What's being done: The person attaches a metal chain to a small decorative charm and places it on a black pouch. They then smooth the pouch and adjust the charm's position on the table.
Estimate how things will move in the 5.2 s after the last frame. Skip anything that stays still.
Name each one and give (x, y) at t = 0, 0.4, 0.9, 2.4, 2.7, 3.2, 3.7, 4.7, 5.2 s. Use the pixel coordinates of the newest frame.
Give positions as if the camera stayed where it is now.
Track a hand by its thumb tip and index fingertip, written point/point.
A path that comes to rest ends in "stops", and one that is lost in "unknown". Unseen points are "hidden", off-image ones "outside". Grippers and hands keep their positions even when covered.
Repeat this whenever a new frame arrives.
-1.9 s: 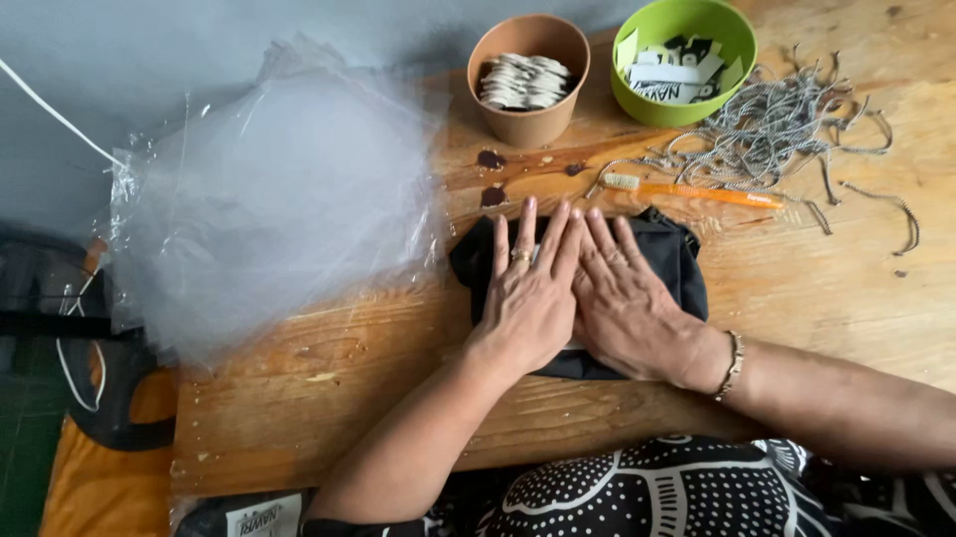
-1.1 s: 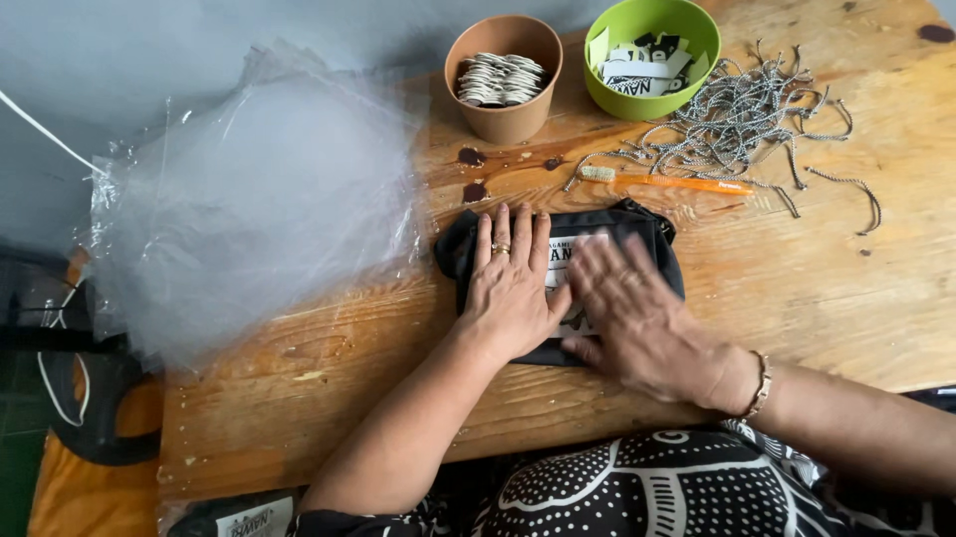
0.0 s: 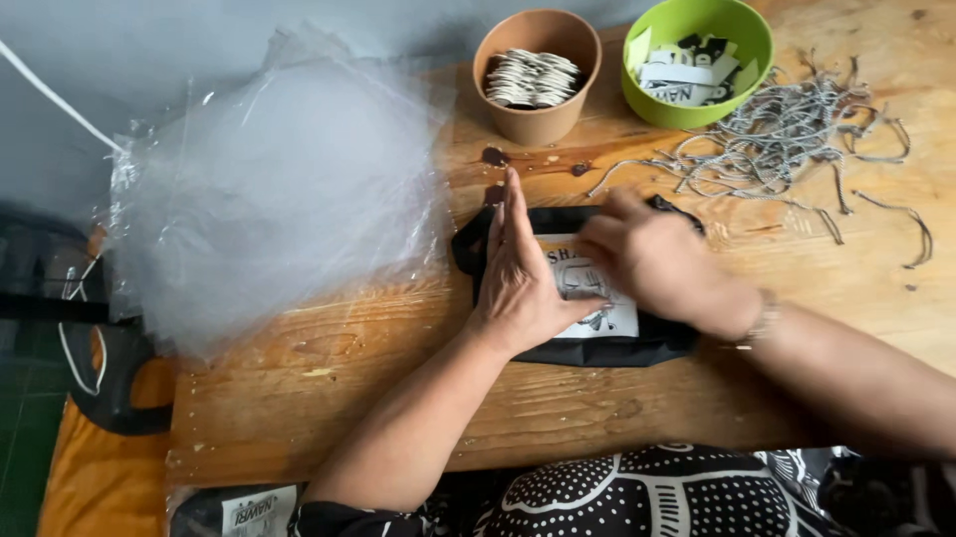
black pouch with white printed patch: (586, 285) (586, 285) (586, 285) (589, 269) (581, 271) (584, 281) (582, 279) (597, 276) (622, 375)
orange toothbrush: (595, 242) (709, 235) (661, 251) hidden (676, 214) (672, 200) (649, 208) (696, 183) (702, 185)
left hand: (603, 312)/(512, 183) (611, 307)/(523, 183) (608, 305)/(525, 188) (612, 311)/(537, 183) (615, 290)/(556, 203) (611, 301)/(535, 257) (602, 293)/(537, 223) (550, 259)/(514, 241) (593, 303)/(606, 280)
right hand: (588, 255)/(583, 242) (726, 233)/(718, 214) (671, 252)/(679, 256) (587, 272)/(578, 252) (668, 213)/(689, 205) (684, 201)/(684, 200) (661, 186)/(670, 201) (668, 180)/(691, 168) (610, 318)/(602, 286)

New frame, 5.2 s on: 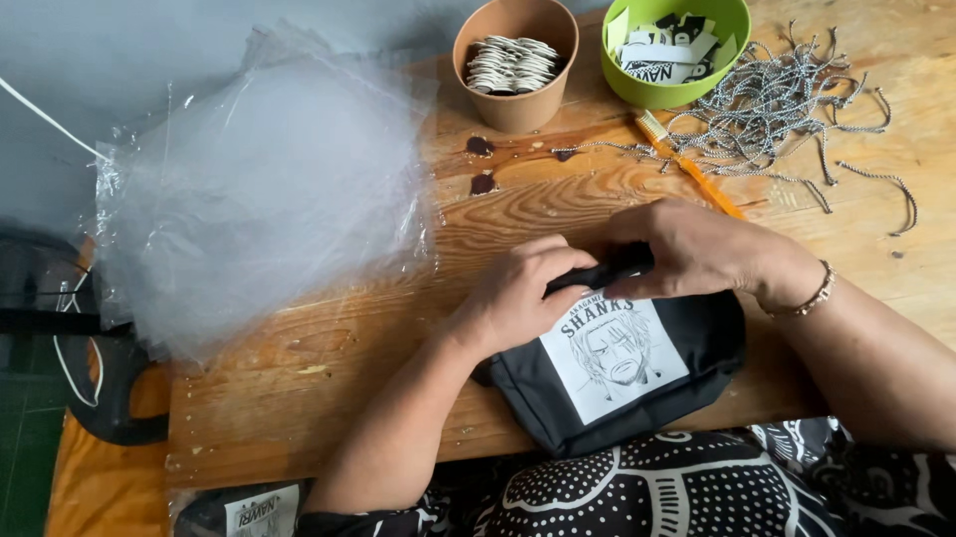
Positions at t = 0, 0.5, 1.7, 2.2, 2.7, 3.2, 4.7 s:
black pouch with white printed patch: (612, 355) (615, 240) (624, 263) (608, 265) (598, 287) (573, 311) (579, 300)
left hand: (583, 287)/(595, 263) (462, 181)/(473, 195) (488, 190)/(471, 219) (528, 223)/(507, 203) (537, 218)/(525, 202) (517, 231)/(508, 228) (595, 274)/(570, 219)
right hand: (600, 300)/(590, 269) (657, 195)/(662, 185) (655, 214)/(656, 198) (641, 220)/(642, 207) (620, 241)/(618, 210) (597, 273)/(599, 236) (615, 235)/(613, 216)

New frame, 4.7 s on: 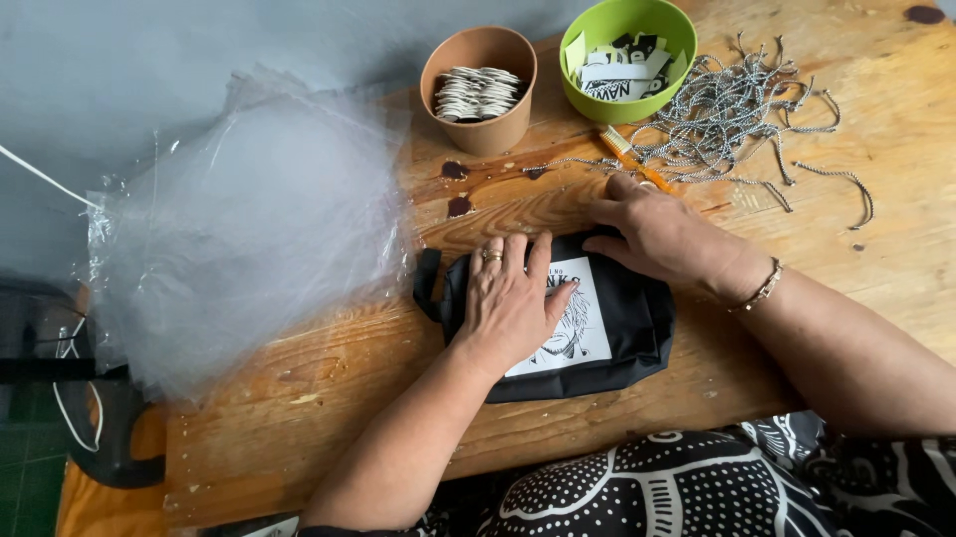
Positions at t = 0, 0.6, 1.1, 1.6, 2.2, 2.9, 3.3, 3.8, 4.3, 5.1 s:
orange toothbrush: (656, 179) (656, 180) (656, 176) (664, 211) (653, 218) stops
short chain-like striped cord: (580, 163) (580, 163) (580, 163) (580, 163) (580, 163) (640, 161) (645, 154) (585, 275) (593, 239) (563, 265)
left hand: (571, 285)/(544, 234) (570, 282)/(543, 231) (576, 284)/(549, 235) (578, 285)/(550, 235) (576, 287)/(549, 235) (577, 285)/(549, 235) (577, 284)/(549, 234) (587, 284)/(572, 236) (547, 261)/(550, 278) (552, 265)/(555, 280)
right hand: (590, 246)/(587, 228) (647, 195)/(680, 189) (679, 169)/(693, 187) (678, 215)/(674, 216) (648, 158)/(636, 155) (655, 165)/(648, 160) (659, 153)/(651, 145) (589, 277)/(586, 273) (645, 227)/(648, 226) (576, 267)/(554, 258)

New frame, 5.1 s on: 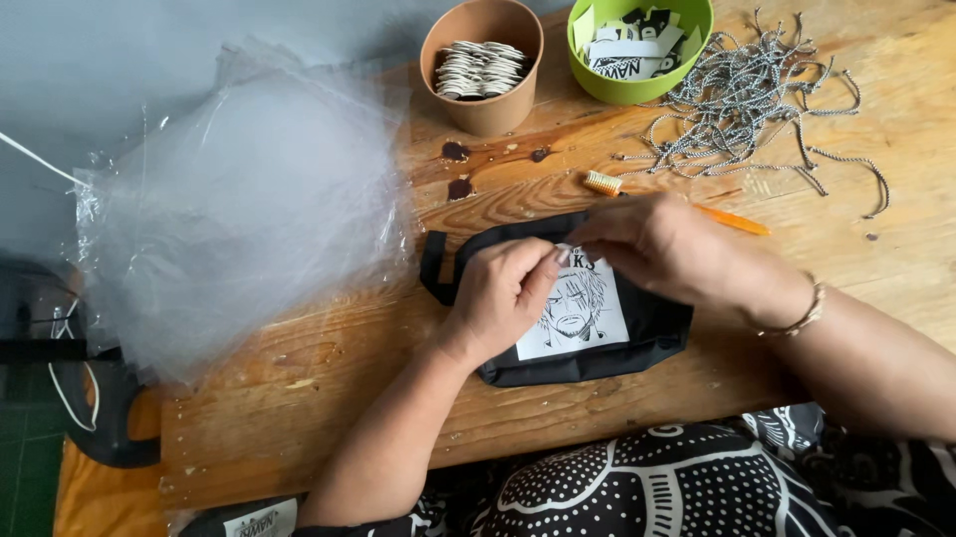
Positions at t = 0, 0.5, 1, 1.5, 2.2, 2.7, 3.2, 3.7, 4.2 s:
short chain-like striped cord: (568, 251) (579, 238) (561, 242) (569, 180) hidden hidden hidden (579, 161) hidden
skull-and-crossbones charm: hidden hidden hidden hidden hidden (479, 45) (548, 183) (564, 244) (550, 246)
left hand: (556, 251)/(559, 266) (573, 274)/(559, 227) (551, 253)/(544, 227) (616, 279)/(601, 232) (614, 305)/(600, 234) (614, 293)/(597, 234) (513, 226)/(528, 216) (559, 255)/(560, 240) (552, 240)/(549, 233)
right hand: (581, 253)/(558, 244) (603, 239)/(598, 237) (573, 247)/(570, 239) (583, 171)/(569, 168) (527, 44)/(521, 46) outside/(537, 22) (597, 157)/(607, 164) (578, 195)/(619, 213) (585, 212)/(576, 205)

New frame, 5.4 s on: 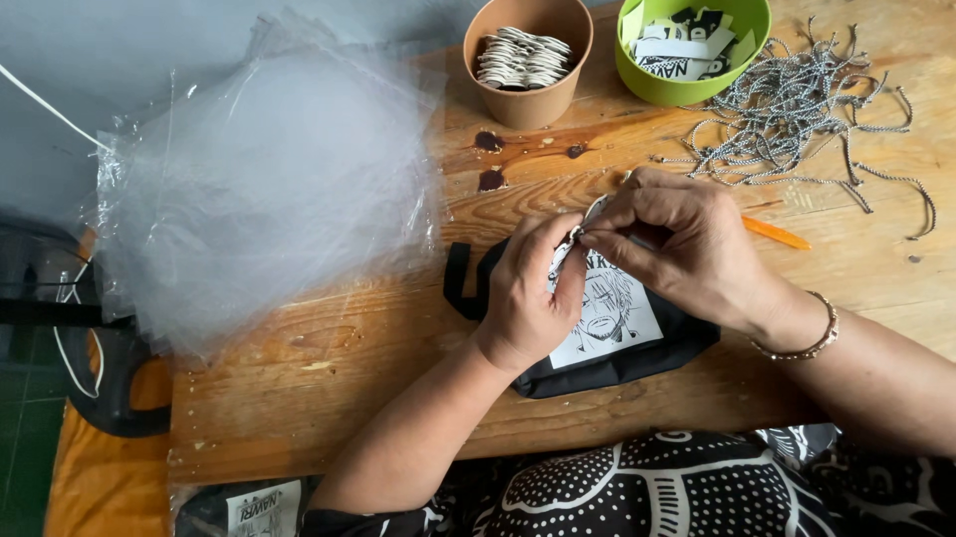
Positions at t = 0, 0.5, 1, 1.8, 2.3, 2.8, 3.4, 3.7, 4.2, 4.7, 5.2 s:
skull-and-crossbones charm: (575, 239) (564, 238) (573, 238) (591, 220) (596, 221) (594, 243) (593, 252) (589, 264) (598, 269) (599, 275) (608, 278)
left hand: (574, 244)/(575, 218) (569, 244)/(553, 230) (569, 249)/(560, 234) (577, 247)/(578, 226) (580, 246)/(579, 223) (575, 246)/(580, 215) (567, 242)/(582, 232) (576, 245)/(587, 234) (584, 242)/(589, 237) (581, 251)/(588, 255) (557, 239)/(562, 245)
right hand: (586, 239)/(590, 237) (585, 238)/(580, 233) (583, 243)/(589, 242) (589, 228)/(602, 232) (590, 231)/(613, 225) (597, 228)/(599, 218) (598, 236)/(594, 225) (595, 241)/(588, 234) stops

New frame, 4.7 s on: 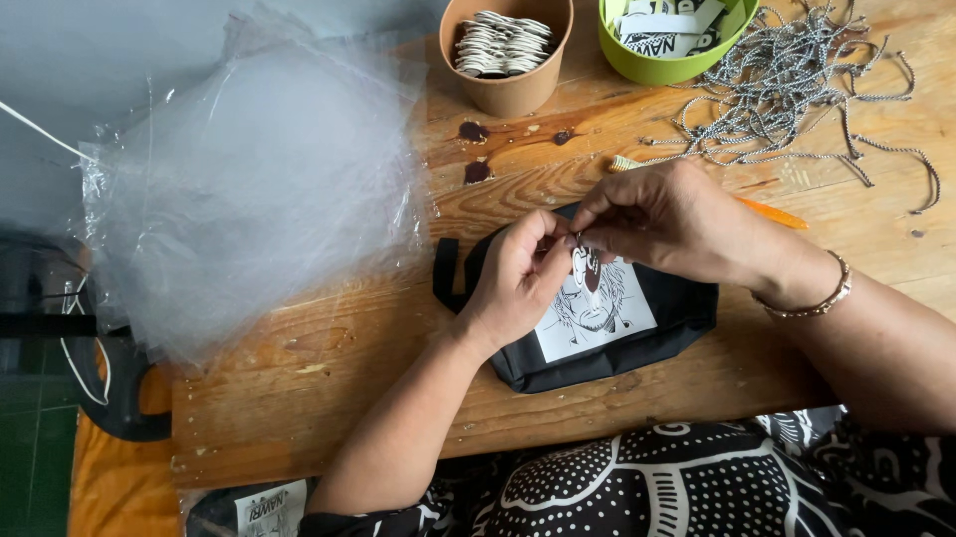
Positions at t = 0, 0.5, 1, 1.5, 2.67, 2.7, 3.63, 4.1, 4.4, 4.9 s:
black pouch with white printed patch: (592, 297) (592, 297) (592, 297) (592, 297) (592, 297) (592, 297) (592, 297) (592, 297) (584, 289) (570, 296)
short chain-like striped cord: (575, 236) (564, 232) (555, 210) (554, 227) (566, 233) (567, 233) (561, 232) (567, 223) (657, 213) hidden
skull-and-crossbones charm: (589, 267) (598, 270) (586, 265) (588, 267) (596, 275) (596, 275) (606, 284) (597, 279) (653, 260) (678, 305)
left hand: (570, 243)/(578, 246) (545, 231)/(550, 237) (570, 229)/(547, 204) (560, 235)/(548, 206) (572, 239)/(568, 223) (573, 239)/(571, 229) (545, 222)/(555, 230) (566, 224)/(564, 201) (598, 266)/(562, 210) (575, 274)/(563, 198)
right hand: (585, 244)/(578, 234) (588, 239)/(581, 229) (578, 241)/(577, 229) (592, 232)/(578, 231) (581, 220)/(577, 216) (581, 220)/(577, 215) (575, 250)/(578, 255) (568, 236)/(563, 240) (686, 222)/(686, 227) (646, 268)/(662, 270)

